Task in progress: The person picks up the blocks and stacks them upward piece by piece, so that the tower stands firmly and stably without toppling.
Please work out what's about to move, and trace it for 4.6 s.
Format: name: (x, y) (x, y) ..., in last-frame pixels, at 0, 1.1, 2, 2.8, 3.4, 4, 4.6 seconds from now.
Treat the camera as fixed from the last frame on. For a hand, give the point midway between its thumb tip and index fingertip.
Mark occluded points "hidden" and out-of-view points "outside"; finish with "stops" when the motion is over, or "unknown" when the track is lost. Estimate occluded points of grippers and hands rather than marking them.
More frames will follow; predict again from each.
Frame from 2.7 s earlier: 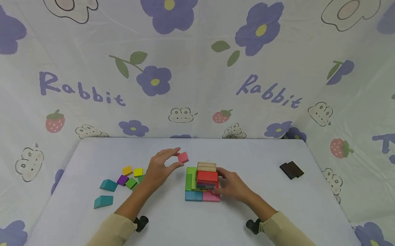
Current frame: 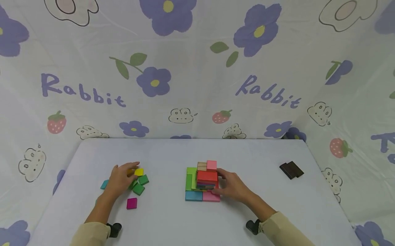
yellow square block: (139, 172) (161, 165) (201, 176) (206, 176) (209, 174) stops
left hand: (147, 165) (166, 159) (202, 169) (208, 168) (211, 166) (214, 167) (170, 154)

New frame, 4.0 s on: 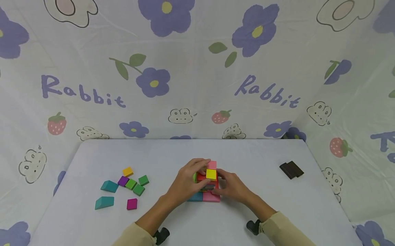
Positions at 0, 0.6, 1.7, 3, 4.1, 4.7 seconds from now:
dark green square block: (143, 180) hidden (144, 179) (181, 175) (176, 177) (180, 171)
left hand: (213, 167) (170, 154) (152, 172) (186, 169) (180, 171) (184, 165)

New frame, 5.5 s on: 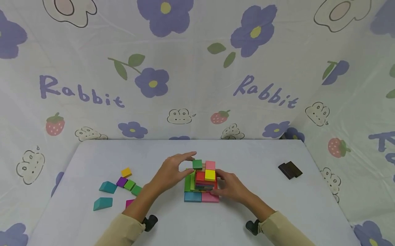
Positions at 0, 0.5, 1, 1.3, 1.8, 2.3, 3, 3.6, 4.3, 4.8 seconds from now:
orange square block: (127, 173) (127, 173) (127, 173) (127, 173) (127, 173) (126, 172) (134, 170) (175, 171) (192, 176) (195, 176)
left hand: (199, 158) (202, 160) (179, 157) (152, 160) (137, 163) (135, 163) (142, 163) (179, 164) (194, 169) (197, 169)

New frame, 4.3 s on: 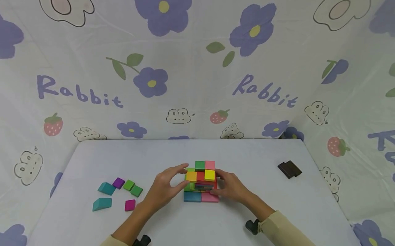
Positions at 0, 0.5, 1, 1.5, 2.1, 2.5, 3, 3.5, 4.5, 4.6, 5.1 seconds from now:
orange square block: (191, 176) (194, 176) (195, 175) (197, 176) (199, 176) stops
left hand: (194, 169) (196, 169) (198, 167) (200, 167) (201, 167) (200, 168) (201, 168) (191, 165) (136, 175) stops

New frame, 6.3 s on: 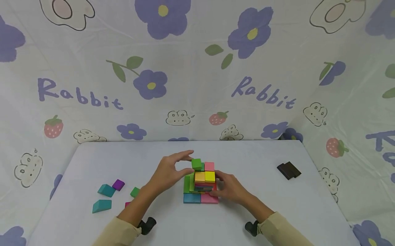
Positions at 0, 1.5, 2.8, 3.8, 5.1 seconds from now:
light green square block: (197, 164) (209, 165) stops
dark green square block: (135, 192) (135, 192) (135, 192) (137, 191) (161, 178)
left hand: (198, 158) (210, 159) (150, 174) (145, 180) (166, 171)

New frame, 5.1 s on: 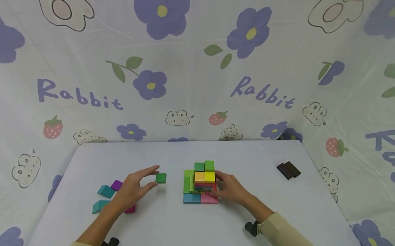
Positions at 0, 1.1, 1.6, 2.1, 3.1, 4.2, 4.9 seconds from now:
dark green square block: (161, 178) (202, 176) (204, 175) (205, 176) (208, 174) stops
left hand: (166, 171) (204, 169) (206, 169) (206, 169) (208, 168) (178, 166) (138, 194)

